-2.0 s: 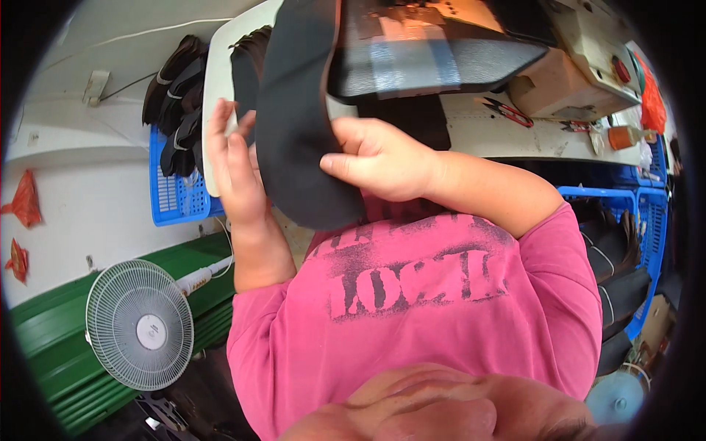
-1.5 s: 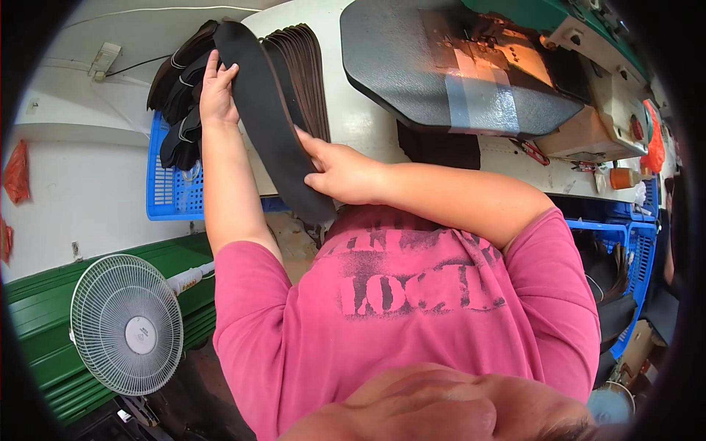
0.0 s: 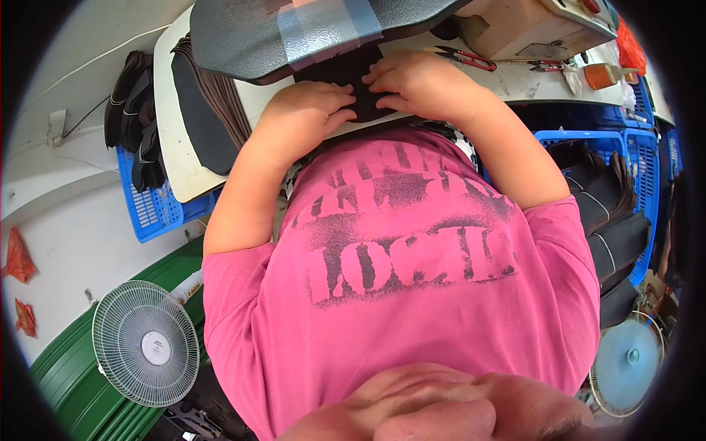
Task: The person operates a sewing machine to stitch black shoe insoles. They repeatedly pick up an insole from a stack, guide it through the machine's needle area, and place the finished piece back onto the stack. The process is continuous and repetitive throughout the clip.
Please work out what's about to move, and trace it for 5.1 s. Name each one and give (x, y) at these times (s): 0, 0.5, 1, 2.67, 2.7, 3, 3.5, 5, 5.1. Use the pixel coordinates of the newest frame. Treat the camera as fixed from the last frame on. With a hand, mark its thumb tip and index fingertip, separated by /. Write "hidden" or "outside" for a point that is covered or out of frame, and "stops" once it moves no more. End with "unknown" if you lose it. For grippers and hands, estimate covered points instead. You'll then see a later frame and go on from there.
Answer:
black insole piece with brown underside: (353, 75) (350, 83) (257, 114) (337, 72) (338, 70) (341, 64) (345, 30) (255, 23) (244, 67)
left hand: (349, 116)/(350, 96) (309, 104)/(321, 97) (158, 36)/(175, 20) outside outside outside (329, 28)/outside (276, 90)/(261, 46) (281, 150)/(263, 103)
right hand: (386, 105)/(376, 87) (361, 71)/(351, 48) (337, 208)/(340, 191) (402, 169)/(391, 162) (403, 167)/(391, 160) (402, 151)/(385, 145) (373, 83)/(344, 92) (329, 89)/(303, 100) (296, 99)/(276, 108)

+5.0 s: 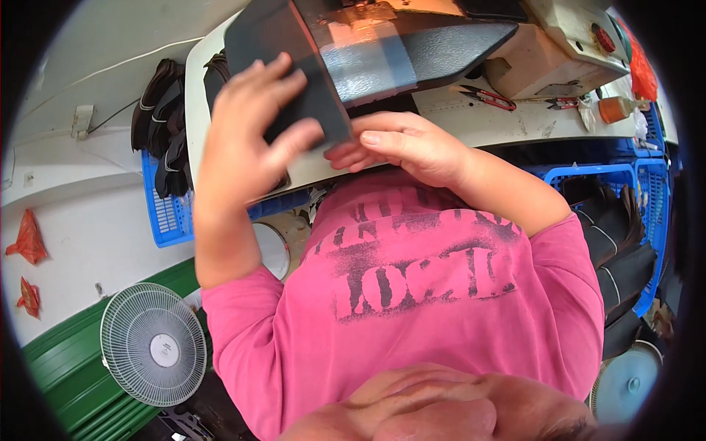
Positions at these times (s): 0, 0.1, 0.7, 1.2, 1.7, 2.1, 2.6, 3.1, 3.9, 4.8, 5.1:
black insole piece with brown underside: (292, 61) (279, 108) (219, 153) (231, 145) (228, 136) (237, 138) (237, 145) (217, 83) stops
black insole piece with brown underside: (388, 105) (388, 105) (388, 105) (388, 105) (388, 105) (388, 105) (388, 105) (374, 118) (414, 217) (406, 113) (406, 113)
left hand: (310, 127)/(296, 83) (314, 187)/(298, 141) (182, 116)/(168, 98) (214, 93)/(210, 84) (209, 88)/(202, 77) (217, 83)/(210, 76) (223, 145)/(219, 134) (379, 156)/(380, 134) (308, 231)/(324, 236) (353, 39)/(339, 14) (353, 41)/(339, 14)
right hand: (360, 132)/(334, 138) (329, 139)/(308, 144) (251, 186)/(229, 153) (262, 164)/(254, 126) (261, 166)/(253, 146) (261, 162)/(251, 140) (345, 177)/(326, 169) (414, 141)/(403, 119) (383, 163)/(357, 150) (409, 180)/(370, 159) (408, 182)/(368, 165)

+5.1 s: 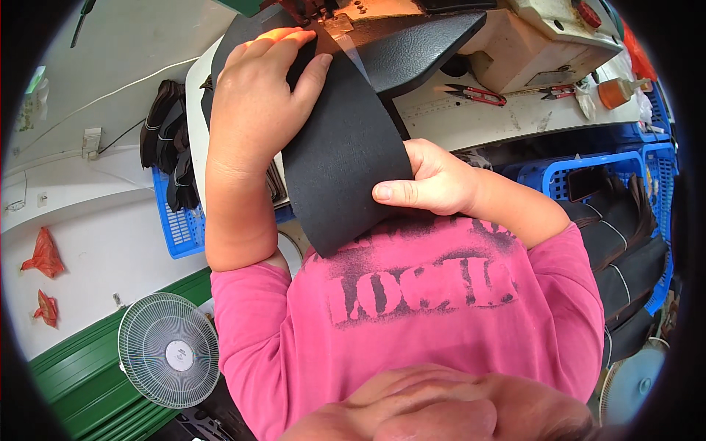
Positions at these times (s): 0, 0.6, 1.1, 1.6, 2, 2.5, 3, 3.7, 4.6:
black insole piece with brown underside: (336, 138) (342, 136) (349, 132) (349, 125) (343, 90) (301, 52) (276, 28) (239, 160) (230, 148)
left hand: (321, 58)/(306, 32) (325, 55)/(309, 31) (328, 57)/(311, 30) (317, 53)/(307, 34) (328, 70)/(306, 44) (321, 76)/(295, 36) (296, 28)/(284, 16) (287, 213)/(267, 171) (217, 105)/(212, 98)
right hand: (378, 193)/(342, 178) (382, 199)/(347, 183) (395, 205)/(374, 202) (401, 187)/(372, 182) (383, 139)/(358, 152) (368, 127)/(339, 138) (379, 126)/(352, 135) (304, 170)/(285, 160) (261, 184)/(255, 160)

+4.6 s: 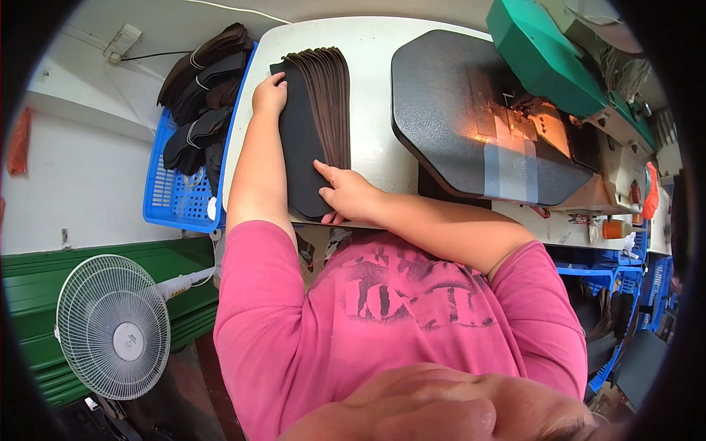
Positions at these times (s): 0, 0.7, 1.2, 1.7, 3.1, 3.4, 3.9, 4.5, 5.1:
black insole piece with brown underside: (300, 138) (307, 153) (400, 116) stops
black insole piece with brown underside: (439, 189) (439, 189) (455, 186) (456, 191) hidden (283, 46) (398, 205) (458, 213) (462, 215)
left hand: (282, 82)/(279, 72) (295, 137)/(283, 121) (444, 223)/(453, 206) (453, 214)/(457, 202) (385, 106)/(382, 90) (197, 62)/(219, 17) (444, 71)/(457, 75) (496, 134)/(495, 106) (502, 132)/(497, 105)
right hand: (321, 194)/(316, 164) (436, 248)/(418, 234) (476, 218)/(474, 199) (476, 212)/(473, 203) (465, 199)/(460, 182) (458, 201)/(455, 184) (433, 286)/(396, 256) (499, 266)/(475, 243) (506, 270)/(482, 251)

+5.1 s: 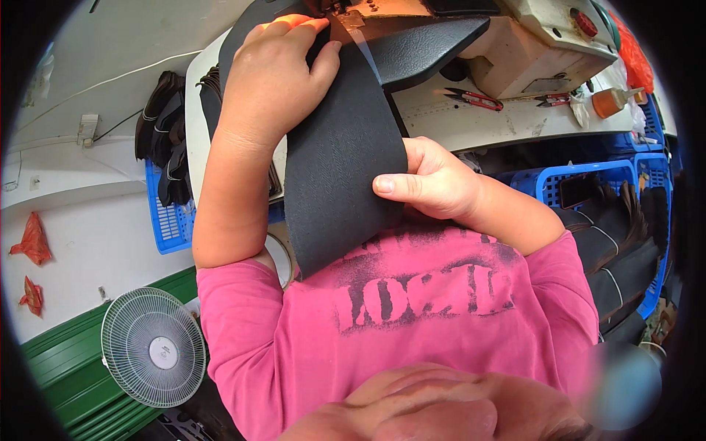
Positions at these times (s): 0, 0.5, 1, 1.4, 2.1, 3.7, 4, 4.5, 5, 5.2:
black insole piece with brown underside: (340, 143) (354, 126) (359, 108) (355, 85) (315, 33) (209, 156) (226, 143) (227, 149) (216, 149) (208, 109)
left hand: (329, 44)/(317, 24) (332, 42)/(324, 22) (328, 40)/(320, 26) (337, 57)/(322, 42) (312, 42)/(294, 18) (186, 106)/(179, 93) (213, 99)/(208, 91) (215, 101)/(208, 95) (251, 176)/(245, 163) (262, 162)/(263, 149)
right hand: (376, 182)/(340, 172) (401, 161)/(365, 157) (406, 153)/(371, 151) (389, 113)/(363, 140) (379, 123)/(349, 127) (249, 184)/(242, 159) (255, 171)/(250, 148) (263, 182)/(253, 161) (396, 146)/(381, 129) (401, 148)/(390, 126)

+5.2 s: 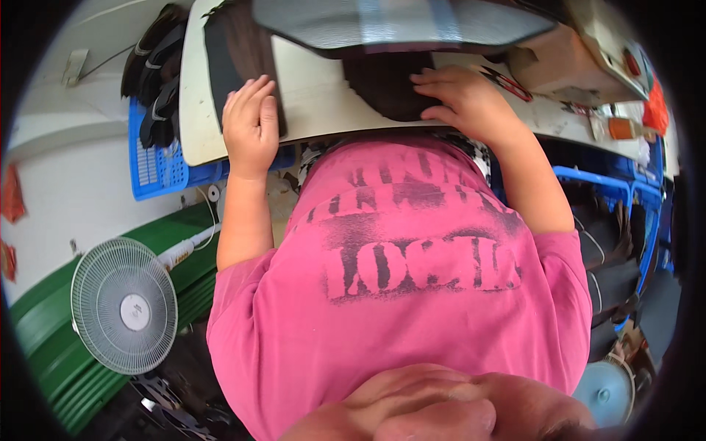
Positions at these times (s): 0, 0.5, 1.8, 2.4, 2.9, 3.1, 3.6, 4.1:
black insole piece with brown underside: (388, 85) (409, 75) (301, 77) (382, 80) (402, 80) (405, 82) (416, 75) (417, 67)
left hand: (274, 99)/(277, 86) (401, 109)/(405, 85) outside outside outside outside outside outside
right hand: (430, 112)/(423, 88) (427, 100)/(421, 88) (328, 166)/(323, 158) (423, 162)/(377, 135) (448, 151)/(405, 129) (451, 168)/(414, 150) (473, 146)/(430, 131) (472, 127)/(433, 111)

